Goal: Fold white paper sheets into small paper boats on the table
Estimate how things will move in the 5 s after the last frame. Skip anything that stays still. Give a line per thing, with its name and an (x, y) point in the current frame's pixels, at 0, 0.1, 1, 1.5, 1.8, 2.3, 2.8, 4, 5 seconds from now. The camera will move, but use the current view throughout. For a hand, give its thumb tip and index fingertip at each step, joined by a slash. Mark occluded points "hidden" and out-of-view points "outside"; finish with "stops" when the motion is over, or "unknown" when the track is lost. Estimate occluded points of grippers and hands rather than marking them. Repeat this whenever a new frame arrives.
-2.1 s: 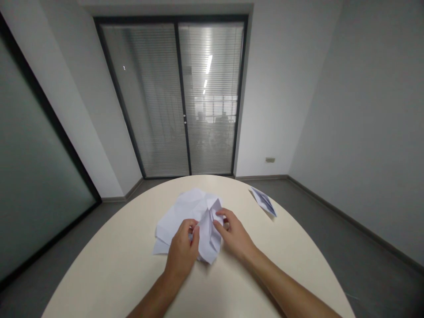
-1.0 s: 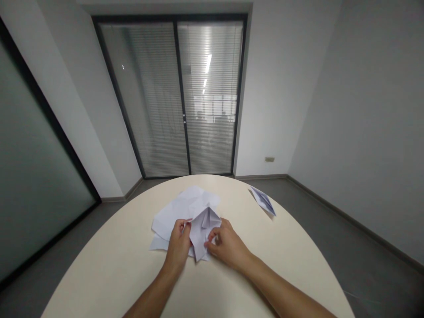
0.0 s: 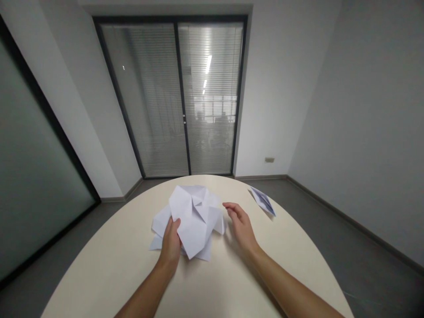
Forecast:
white paper boat / creased sheet: (195, 220) (197, 220) (196, 219) (204, 232) (203, 229) (209, 210) (190, 218) (183, 196) (183, 196)
white paper boat / creased sheet: (263, 201) (263, 201) (263, 201) (263, 201) (263, 201) (263, 201) (263, 201) (193, 221) (201, 216)
left hand: (180, 218)/(181, 212) (182, 218)/(182, 213) (186, 225)/(189, 219) (176, 223)/(185, 218) (174, 223)/(182, 222) (167, 218)/(172, 217) (168, 220)/(158, 216) (184, 222)/(187, 227) (183, 214)/(182, 210)
right hand: (226, 209)/(224, 207) (224, 207)/(219, 205) (217, 215)/(216, 213) (218, 218)/(215, 214) (215, 234)/(214, 229) (237, 205)/(235, 207) (261, 209)/(262, 200) (216, 218)/(216, 221) (219, 219)/(217, 219)

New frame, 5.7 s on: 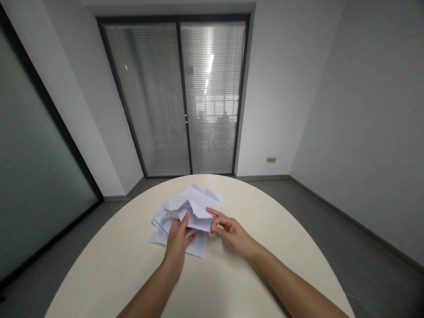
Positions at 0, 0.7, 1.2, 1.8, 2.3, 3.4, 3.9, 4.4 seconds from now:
white paper boat / creased sheet: (193, 215) (200, 221) (205, 223) (211, 241) (216, 249) (176, 214) (185, 217) (192, 217)
stack of creased white paper sheets: (185, 235) (185, 235) (185, 235) (185, 235) (185, 235) (185, 235) (185, 235) (191, 222)
left hand: (189, 214)/(188, 214) (194, 224)/(196, 224) (188, 219)/(189, 216) (200, 225)/(200, 214) (203, 226)/(206, 220) (156, 219)/(159, 211) (158, 214)/(141, 202) (167, 218)/(164, 211)
right hand: (213, 229)/(211, 234) (221, 211)/(218, 207) (226, 210)/(226, 201) (221, 212)/(226, 205) (230, 210)/(226, 211) (239, 201)/(236, 197) (219, 226)/(214, 214) (220, 234)/(211, 213)

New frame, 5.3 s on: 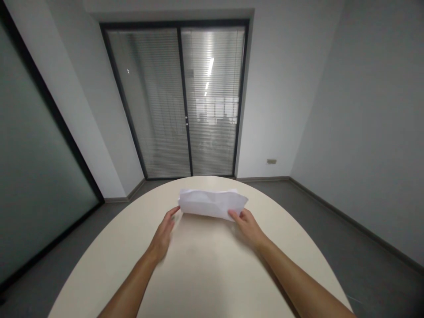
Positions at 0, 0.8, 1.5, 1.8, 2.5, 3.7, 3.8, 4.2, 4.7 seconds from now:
white paper boat / creased sheet: (211, 204) (220, 204) (204, 213) (204, 216) (181, 210) (157, 214) stops
stack of creased white paper sheets: (211, 204) (218, 206) (204, 217) (204, 217) (182, 212) (157, 214) stops
left hand: (174, 219)/(178, 209) (197, 219)/(199, 215) (181, 217)/(181, 212) (180, 220)/(181, 219) (195, 233)/(203, 227) (202, 220)/(201, 211) unknown
right hand: (230, 210)/(224, 209) (244, 190)/(238, 187) (209, 248)/(210, 213) (214, 258)/(210, 221) (221, 225)/(221, 210) (215, 217)/(215, 205) stops

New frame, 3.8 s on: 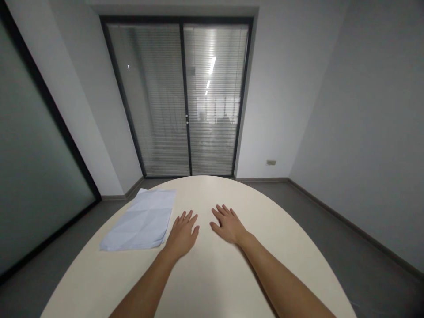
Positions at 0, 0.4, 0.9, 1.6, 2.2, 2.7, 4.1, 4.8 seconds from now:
white paper boat / creased sheet: (142, 219) (142, 219) (142, 219) (142, 219) (142, 219) (141, 218) (227, 257) (217, 239)
right hand: (211, 224)/(212, 209) (212, 224)/(212, 210) (214, 223)/(213, 211) (212, 225)/(212, 211) (215, 225)/(214, 211) (215, 225)/(215, 212) (209, 220)/(204, 215) (210, 216)/(211, 206)

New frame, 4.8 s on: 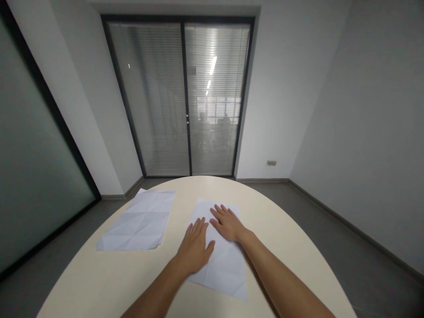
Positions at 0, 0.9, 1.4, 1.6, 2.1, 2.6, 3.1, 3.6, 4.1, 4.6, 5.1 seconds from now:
white paper boat / creased sheet: (217, 244) (205, 233) (205, 235) (205, 235) (204, 231) stops
left hand: (212, 242)/(207, 224) (200, 233)/(201, 220) (201, 239)/(201, 224) (201, 238)/(202, 223) (197, 238)/(201, 223) (195, 234)/(199, 223) (195, 235)/(200, 222) (197, 238)/(201, 225) stops
right hand: (210, 220)/(211, 209) (206, 233)/(203, 218) (210, 231)/(213, 214) (214, 226)/(218, 212) (208, 229)/(213, 213) (202, 241)/(203, 221) unknown

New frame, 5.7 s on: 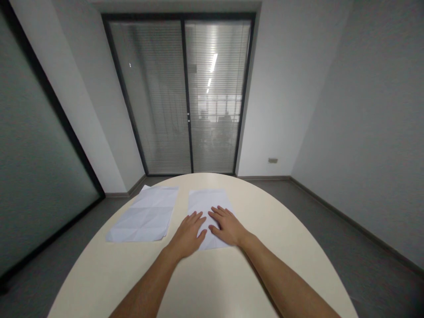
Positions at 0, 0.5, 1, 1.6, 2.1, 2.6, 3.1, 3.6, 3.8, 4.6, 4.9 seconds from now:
white paper boat / creased sheet: (210, 218) (210, 216) (210, 216) (211, 214) (211, 213) (211, 213) (211, 213) (211, 212) (207, 208) stops

